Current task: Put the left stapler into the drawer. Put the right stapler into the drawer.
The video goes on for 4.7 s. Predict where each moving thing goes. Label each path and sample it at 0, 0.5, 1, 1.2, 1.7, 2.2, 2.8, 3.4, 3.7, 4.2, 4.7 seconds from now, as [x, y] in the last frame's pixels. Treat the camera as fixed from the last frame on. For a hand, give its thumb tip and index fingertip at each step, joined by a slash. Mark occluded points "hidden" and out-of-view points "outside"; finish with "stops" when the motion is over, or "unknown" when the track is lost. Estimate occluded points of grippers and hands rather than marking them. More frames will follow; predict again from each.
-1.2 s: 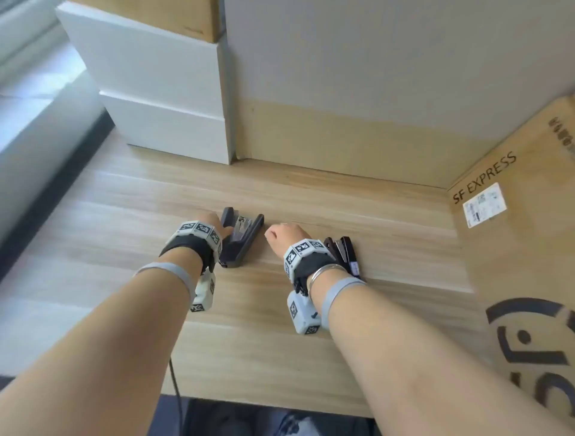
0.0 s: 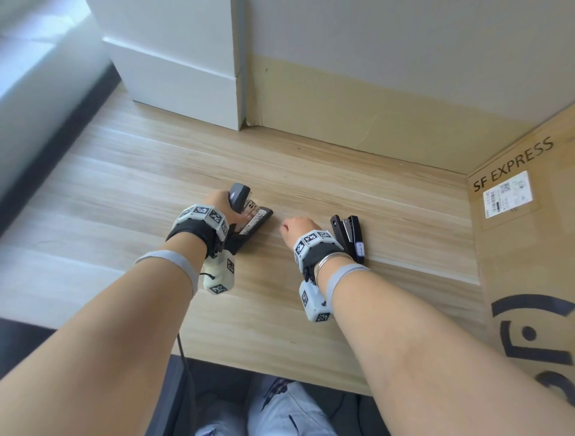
large black stapler: [245, 218] [148, 258] outside [21, 384] [83, 370] [95, 363] [97, 375] stops
small black stapler: [349, 238] [349, 238] [349, 238] [349, 238] [349, 238] [349, 238] [349, 238] [349, 238] [349, 238] [342, 229] [268, 244]
left hand: [251, 214]/[232, 208] [145, 260]/[130, 249] outside [4, 411]/outside [74, 386]/[62, 382] [90, 379]/[77, 376] [73, 379]/[60, 372] [96, 279]/[93, 270] [184, 251]/[179, 244] [222, 240]/[221, 237] [183, 256]/[187, 253]
right hand: [286, 223]/[286, 230] [220, 257]/[221, 245] [168, 286]/[165, 266] [158, 287]/[158, 259] [157, 286]/[157, 254] [155, 288]/[156, 256] [157, 290]/[157, 259] [207, 260]/[209, 239] [307, 236]/[307, 219] [342, 239]/[361, 215] [264, 262]/[284, 236]

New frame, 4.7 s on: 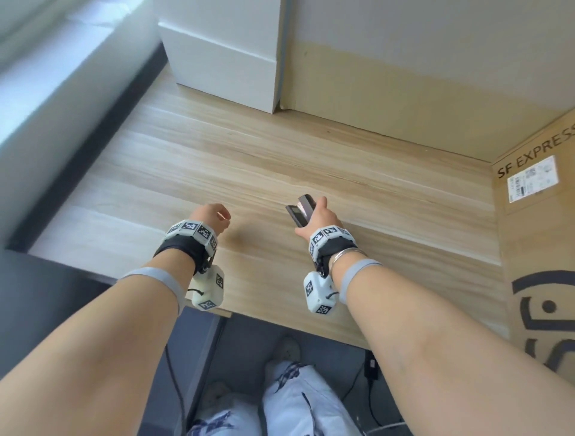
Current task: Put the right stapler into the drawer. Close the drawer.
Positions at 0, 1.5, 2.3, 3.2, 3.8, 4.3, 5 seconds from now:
small black stapler: [303, 214] [168, 335] [163, 348] [163, 348] [163, 348] hidden hidden
gray drawer with wooden front: [181, 369] [181, 369] [181, 369] [162, 353] [180, 303] [182, 286] [173, 280]
left hand: [225, 222]/[228, 221] [108, 347]/[118, 341] [91, 373]/[105, 367] outside [113, 365]/[111, 376] [154, 303]/[148, 315] [170, 287]/[158, 304]
right hand: [298, 230]/[317, 208] [166, 335]/[184, 329] [160, 314]/[165, 312] [215, 260]/[210, 236] stops

